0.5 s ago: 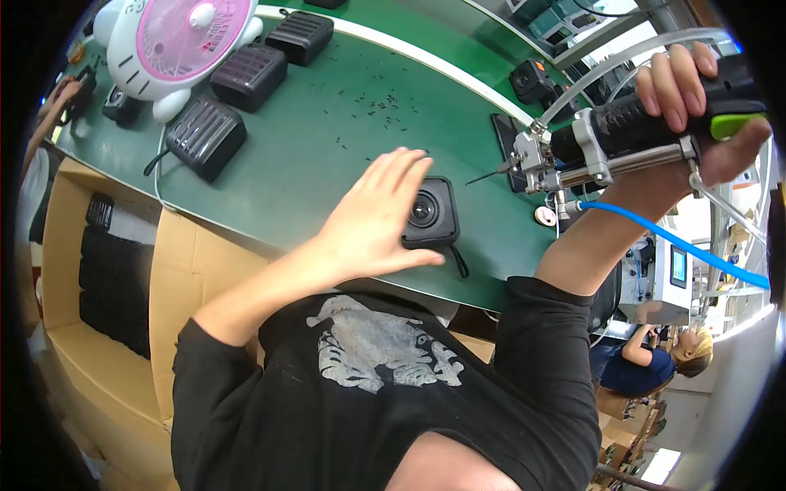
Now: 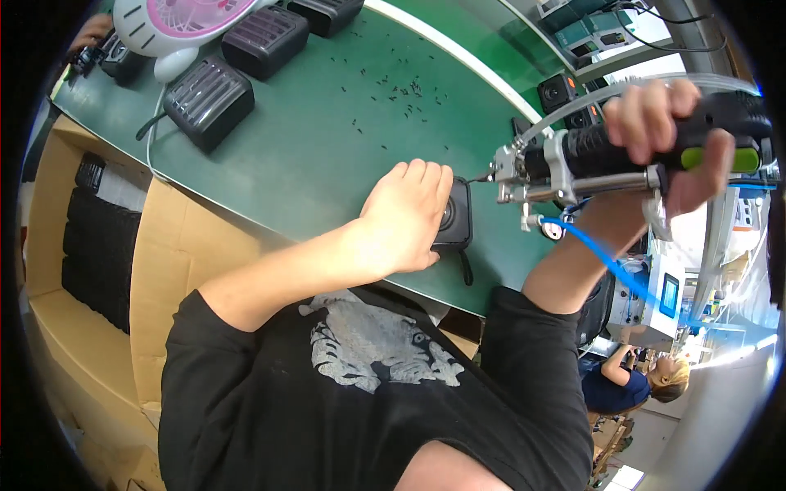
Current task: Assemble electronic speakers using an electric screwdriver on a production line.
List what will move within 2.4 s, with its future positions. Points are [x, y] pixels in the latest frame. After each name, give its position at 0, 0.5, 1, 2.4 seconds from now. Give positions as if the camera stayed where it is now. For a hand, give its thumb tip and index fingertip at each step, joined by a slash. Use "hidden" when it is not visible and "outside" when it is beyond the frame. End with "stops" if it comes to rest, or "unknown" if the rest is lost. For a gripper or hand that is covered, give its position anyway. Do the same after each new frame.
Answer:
black electric screwdriver: [602, 150] [659, 203] [633, 256] hidden
black speaker with exposed driver and strap: [445, 214] [450, 213] [453, 213] [460, 211]
left hand: [427, 252]/[438, 176] [432, 242]/[434, 177] [430, 240]/[435, 179] [449, 247]/[441, 157]
right hand: [742, 161]/[696, 112] [772, 264]/[768, 217] unknown

